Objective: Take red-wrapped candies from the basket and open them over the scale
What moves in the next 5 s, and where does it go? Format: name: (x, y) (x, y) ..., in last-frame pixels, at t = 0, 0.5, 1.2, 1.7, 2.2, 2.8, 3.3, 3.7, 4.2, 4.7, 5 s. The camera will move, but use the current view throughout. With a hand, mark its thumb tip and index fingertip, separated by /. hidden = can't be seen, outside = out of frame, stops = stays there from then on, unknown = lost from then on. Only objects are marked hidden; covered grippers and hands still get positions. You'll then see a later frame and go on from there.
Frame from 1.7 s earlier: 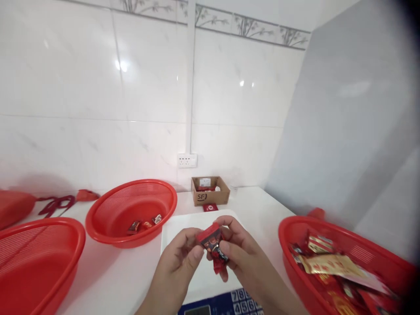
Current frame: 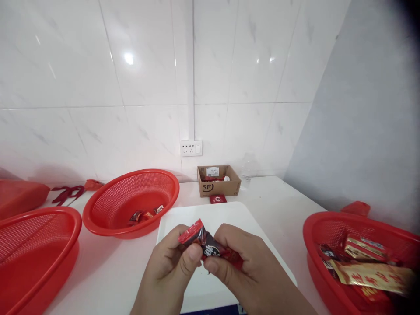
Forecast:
red and black candy packet: (202, 241) (214, 246) (227, 250) (217, 239) (210, 236) (209, 249) hidden hidden hidden (213, 261) (213, 261)
red candy packet with gold lettering: (232, 256) (236, 238) hidden hidden hidden (234, 220) (212, 242) (212, 244) (214, 247) (204, 238) (209, 255)
left hand: (201, 238)/(204, 254) (221, 252)/(214, 256) (227, 262)/(218, 282) (213, 244)/(213, 267) (213, 239)/(212, 250) (208, 248)/(211, 252) (209, 237)/(211, 256) (206, 240)/(207, 256) (204, 249)/(208, 256) (193, 233)/(194, 251) (199, 238)/(202, 271)
right hand: (201, 252)/(227, 268) (211, 228)/(219, 246) (212, 257)/(223, 272) (214, 229)/(216, 255) (213, 225)/(222, 251) (225, 219)/(217, 194) (205, 253)/(203, 201) (196, 253)/(219, 269) (196, 250)/(223, 268) (205, 236)/(220, 261) (212, 240)/(226, 275)

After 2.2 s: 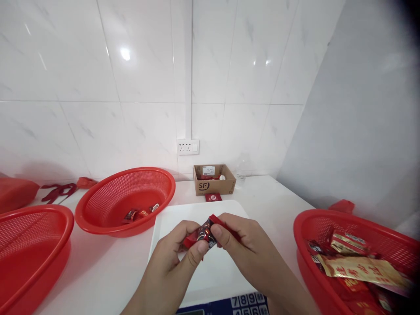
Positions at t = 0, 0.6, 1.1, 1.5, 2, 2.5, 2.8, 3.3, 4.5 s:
red and black candy packet: (205, 233) (204, 246) hidden hidden hidden (208, 255) stops
red candy packet with gold lettering: hidden (229, 217) (208, 238) (208, 240) (209, 242) (200, 234) (204, 250) (202, 245) (199, 248)
left hand: (208, 235)/(208, 246) (203, 245)/(206, 249) (205, 233)/(206, 251) (202, 236)/(202, 251) (200, 244)/(204, 252) (189, 229)/(189, 247) (195, 234)/(197, 266) (193, 228)/(194, 261) (204, 250)/(209, 246)
right hand: (209, 221)/(217, 247) (220, 216)/(213, 192) (200, 249)/(199, 198) (192, 248)/(213, 264) (191, 245)/(218, 263) (201, 232)/(215, 256) (208, 236)/(221, 269) (205, 232)/(211, 256) (210, 246)/(205, 246)

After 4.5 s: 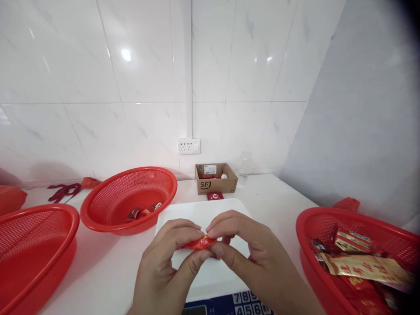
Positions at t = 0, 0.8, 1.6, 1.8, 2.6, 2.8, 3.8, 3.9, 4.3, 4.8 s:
red candy packet with gold lettering: (200, 244) (204, 247) (210, 255) (213, 255) (210, 253) (211, 252) (205, 244) (205, 243) (213, 243) (216, 246)
left hand: (205, 246)/(210, 241) (210, 249)/(209, 243) (209, 259)/(214, 250) (212, 260)/(215, 249) (214, 256)/(220, 230) (216, 256)/(220, 232) (204, 244)/(213, 254) (204, 243)/(214, 260) (211, 248)/(215, 276) (217, 260)/(209, 280)
right hand: (211, 242)/(205, 241) (207, 257)/(207, 245) (204, 262)/(218, 256) (198, 264)/(218, 250) (209, 267)/(230, 275) (209, 265)/(233, 275) (206, 258)/(231, 279) (206, 257)/(234, 278) (210, 266)/(221, 272) (211, 253)/(215, 275)

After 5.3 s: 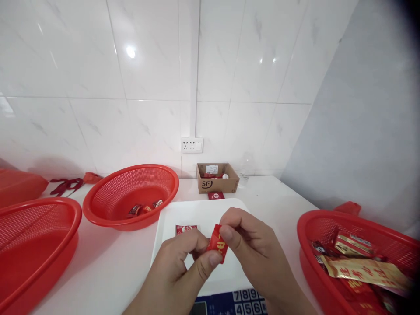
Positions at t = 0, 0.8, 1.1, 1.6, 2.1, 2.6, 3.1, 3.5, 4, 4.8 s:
red candy packet with gold lettering: (218, 244) (213, 238) (215, 245) (214, 251) (209, 246) (219, 251) (219, 253) (208, 240) (207, 244) (205, 239)
left hand: (219, 249)/(208, 271) (207, 241)/(212, 237) (211, 246)/(216, 237) (209, 255)/(210, 250) (196, 243)/(199, 240) (209, 251)/(204, 252) (209, 252)/(209, 255) (198, 242)/(197, 244) (200, 241)/(201, 245) (207, 238)/(207, 243)
right hand: (219, 223)/(221, 242) (213, 242)/(213, 238) (211, 252)/(214, 245) (216, 260)/(218, 260) (219, 244)/(221, 253) (206, 264)/(209, 251) (208, 255)/(214, 255) (211, 244)/(210, 238) (213, 244)/(215, 253) (221, 217)/(217, 212)

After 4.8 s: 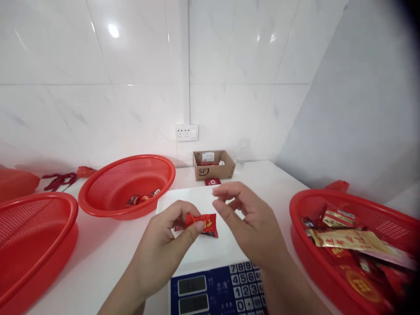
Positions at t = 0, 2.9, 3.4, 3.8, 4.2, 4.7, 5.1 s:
red candy packet with gold lettering: (201, 223) (198, 240) (197, 243) stops
red candy packet with gold lettering: hidden hidden (199, 235) (191, 219) (199, 232) (208, 236) (212, 237)
dark red candy packet with gold emblem: hidden hidden (234, 243) (231, 223) hidden hidden hidden
left hand: (203, 222)/(203, 226) (216, 242)/(214, 236) (220, 233)/(222, 246) (176, 211)/(184, 210) (193, 212)/(191, 241) (194, 216)/(191, 246) (193, 219)/(195, 249)
right hand: (216, 201)/(213, 197) (324, 234)/(318, 226) (217, 239)/(208, 225) (208, 212)/(202, 204) (201, 219)/(215, 244) (185, 245)/(208, 250) (188, 241)/(214, 255)

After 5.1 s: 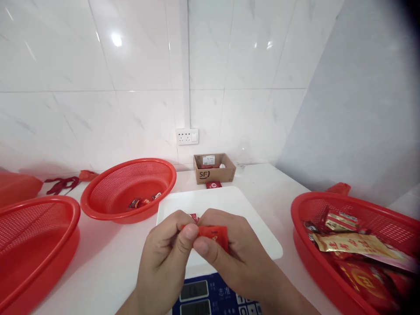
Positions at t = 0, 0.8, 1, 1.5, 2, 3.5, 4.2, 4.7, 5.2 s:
red candy packet with gold lettering: (212, 236) (200, 224) (197, 226) (194, 216) (191, 222) (199, 218) (198, 223) (202, 222) (201, 217)
left hand: (193, 219)/(195, 249) (189, 214)/(196, 239) (203, 221)/(200, 233) (202, 216)/(200, 216) (199, 218)/(200, 226) (193, 214)/(195, 220) (201, 219)/(200, 233) (201, 218)/(200, 229) (199, 213)/(199, 226)
right hand: (188, 241)/(214, 255) (203, 220)/(203, 243) (204, 218)/(206, 243) (203, 216)/(199, 231) (196, 223)/(195, 236) (198, 220)/(205, 238) (196, 238)/(212, 240) (197, 236)/(208, 248) (197, 221)/(211, 238)

